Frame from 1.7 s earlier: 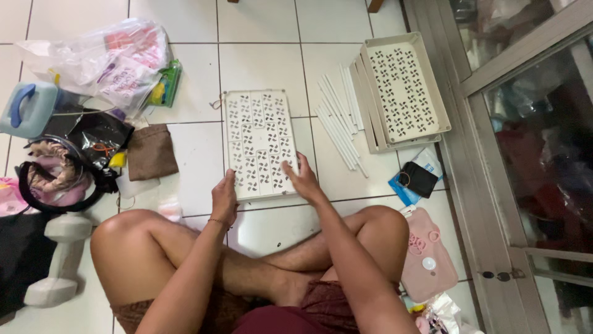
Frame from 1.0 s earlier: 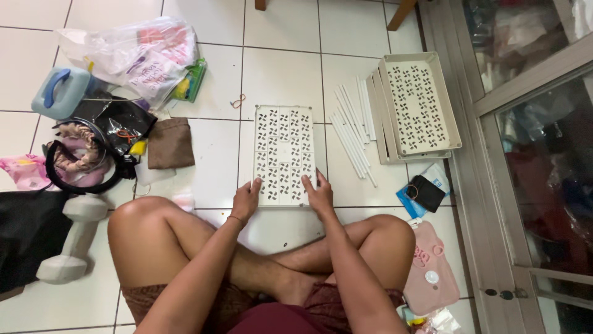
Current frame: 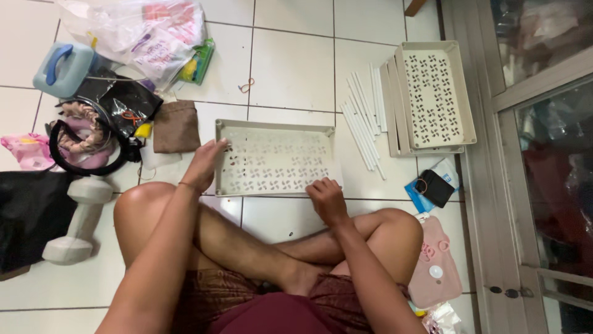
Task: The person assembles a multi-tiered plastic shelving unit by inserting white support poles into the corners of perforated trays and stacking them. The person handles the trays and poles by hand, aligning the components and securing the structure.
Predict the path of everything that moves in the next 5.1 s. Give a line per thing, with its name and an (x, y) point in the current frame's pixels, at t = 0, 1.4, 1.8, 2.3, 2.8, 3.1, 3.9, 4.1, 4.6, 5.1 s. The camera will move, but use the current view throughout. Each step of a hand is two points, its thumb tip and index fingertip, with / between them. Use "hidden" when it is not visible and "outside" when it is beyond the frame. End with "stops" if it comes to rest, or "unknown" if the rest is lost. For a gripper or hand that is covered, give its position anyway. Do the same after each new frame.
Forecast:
white perforated plastic tray: (275, 160) (285, 154) (284, 153) (284, 154) (283, 154) (282, 154) (283, 153) (283, 152) (284, 152) (280, 147)
white support pole: hidden (376, 149) (375, 172) (361, 173) (358, 172) (362, 176) (358, 172) (359, 170) (366, 172) (361, 157)
left hand: (225, 142)/(229, 145) (233, 167)/(226, 150) stops
right hand: (314, 192)/(311, 191) (362, 165)/(370, 163) (351, 177)/(355, 179) (344, 176)/(347, 179) (340, 177)/(344, 180) (340, 168)/(345, 177) (353, 161)/(344, 177) (357, 159)/(345, 176) (353, 160)/(349, 178) (342, 168)/(356, 156)

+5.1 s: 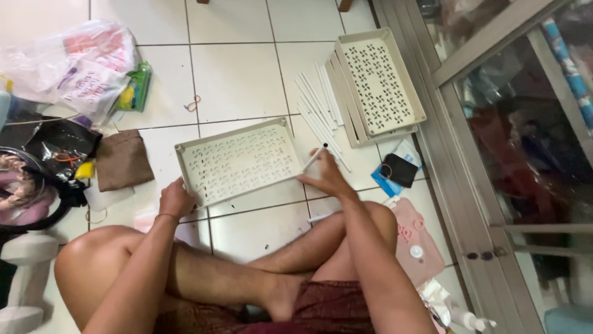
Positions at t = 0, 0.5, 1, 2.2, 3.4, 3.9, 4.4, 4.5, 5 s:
white perforated plastic tray: (240, 163) (242, 161) (243, 162) (251, 161) (255, 158) (239, 164) (252, 152) (251, 160) (243, 152)
white support pole: (314, 160) (314, 161) (314, 161) (314, 161) (314, 161) (315, 166) (328, 160) (326, 167) (292, 191)
white support pole: hidden (335, 148) (338, 140) (221, 176) (197, 190) (180, 189) (182, 174) (182, 181) (242, 76)
left hand: (192, 192)/(188, 180) (193, 190)/(190, 177) (197, 188)/(193, 182) (200, 185)/(195, 176) (208, 195)/(200, 174) (172, 186)/(190, 186) (190, 163)/(192, 190) (190, 163)/(192, 190) (230, 192)/(215, 179)
right hand: (304, 173)/(316, 158) (324, 161)/(322, 151) (331, 167)/(341, 163) (200, 177)/(208, 192) (184, 191)/(192, 197) (316, 159)/(321, 161) (325, 149)/(322, 166) (325, 148)/(321, 168) (282, 182)/(290, 188)

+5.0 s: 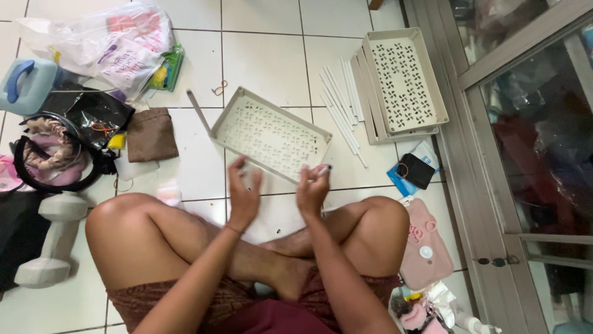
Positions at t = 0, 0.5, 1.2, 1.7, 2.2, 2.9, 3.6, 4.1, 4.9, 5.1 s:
white perforated plastic tray: (271, 135) (253, 133) (283, 144) (281, 150) (280, 148) (268, 137) (272, 145) (266, 141) (272, 139) (265, 138)
white support pole: (317, 174) (245, 185) (229, 169) (232, 171) (231, 169) (229, 169) (231, 171) (200, 145) (207, 94) (207, 94)
white support pole: hidden hidden (344, 140) (360, 133) (321, 179) (302, 183) (308, 184) (260, 190) (218, 169) (204, 162)
left hand: (258, 169)/(245, 156) (256, 172)/(255, 189) (243, 159)/(236, 178) (247, 170)/(232, 178) (246, 165)/(233, 175) (246, 165)/(234, 173) (245, 174)/(235, 177) (239, 180)/(199, 160) (214, 161)/(220, 174) (205, 157)/(207, 170)
right hand: (305, 167)/(312, 174) (341, 151)/(343, 146) (344, 161)/(351, 158) (326, 170)/(328, 162) (294, 198)/(298, 197) (285, 186)/(292, 184) (302, 170)/(298, 191) (257, 207)/(263, 181) (346, 166)/(350, 163) (347, 165)/(352, 163)

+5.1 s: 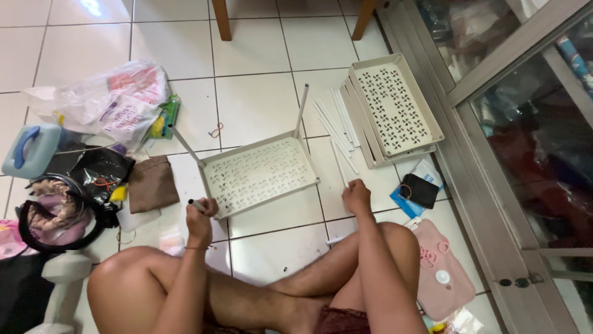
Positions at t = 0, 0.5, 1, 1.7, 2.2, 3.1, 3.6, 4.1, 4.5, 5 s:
white support pole: (199, 207) (198, 206) (196, 206) (194, 213) (190, 209) (188, 210) (188, 211) (187, 213) (185, 212) (194, 215)
white support pole: (339, 165) (351, 171) (331, 183) (337, 190) (329, 189) (332, 188) (334, 190) (332, 191) (333, 189) (337, 188)
left hand: (200, 201)/(203, 214) (200, 200)/(200, 215) (198, 198)/(200, 213) (183, 196)/(208, 214) (192, 191)/(199, 207) (191, 191)/(199, 208) (192, 189)/(201, 208) (192, 188)/(200, 207) (189, 190)/(199, 207) (187, 186)/(205, 200)
right hand: (346, 189)/(350, 186) (332, 186)/(334, 182) (320, 195)/(323, 192) (320, 189)/(325, 184) (345, 171)/(347, 185) (347, 168)/(349, 183) (348, 168)/(349, 184) (344, 173)/(346, 186) (348, 170)/(348, 186) (342, 170)/(342, 183)

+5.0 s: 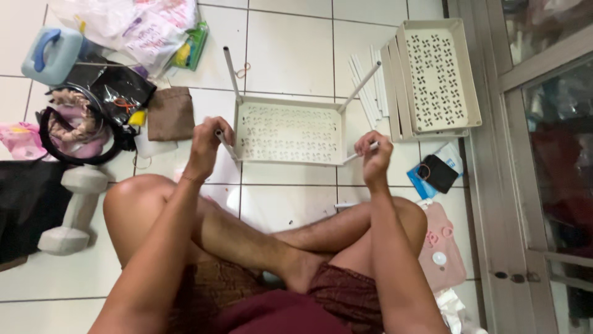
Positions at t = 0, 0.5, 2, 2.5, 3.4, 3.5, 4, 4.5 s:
white perforated plastic tray: (290, 131) (285, 122) (283, 142) (298, 136) (308, 141) (306, 143) (291, 181) (291, 181)
white perforated plastic tray: (439, 77) (439, 77) (439, 77) (447, 77) (498, 62) (504, 59) (422, 43) (318, 76)
white support pole: (233, 74) (229, 73) (271, 54) stops
white support pole: (360, 85) (352, 75) (364, 151) (407, 142) stops
white support pole: (227, 146) (223, 111) stops
white support pole: (360, 153) (355, 147) (311, 199) (313, 196) (338, 192) stops
left hand: (210, 118)/(226, 137) (218, 38)/(230, 60) (321, 204)/(324, 201) (322, 197)/(321, 201) (350, 196)/(351, 196) (354, 196)/(353, 194) (286, 132)/(274, 98) (277, 118)/(260, 82)
right hand: (372, 135)/(368, 148) (378, 58)/(359, 69) (377, 140)/(358, 143) (408, 127)/(417, 123) (516, 148)/(504, 155) (548, 156)/(532, 163) (529, 135)/(506, 146) (427, 140)/(413, 130)

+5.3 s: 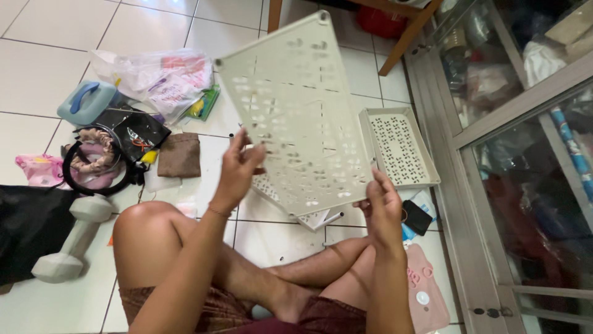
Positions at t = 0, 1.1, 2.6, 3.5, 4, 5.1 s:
white perforated plastic tray: (287, 199) (298, 171) (281, 132) stops
white perforated plastic tray: (298, 119) (293, 170) (265, 200) (279, 196) (279, 192) (301, 201)
white support pole: (231, 140) (244, 147) (233, 126) stops
left hand: (260, 148)/(254, 128) (245, 140)/(244, 140) (224, 187)/(210, 177) (234, 188)/(224, 199) (229, 184)/(222, 191) (250, 196)/(254, 195)
right hand: (372, 182)/(370, 168) (315, 201)/(319, 194) (299, 217)/(317, 205) (322, 202)/(330, 203) (326, 206)/(332, 198) (359, 222)/(359, 212)

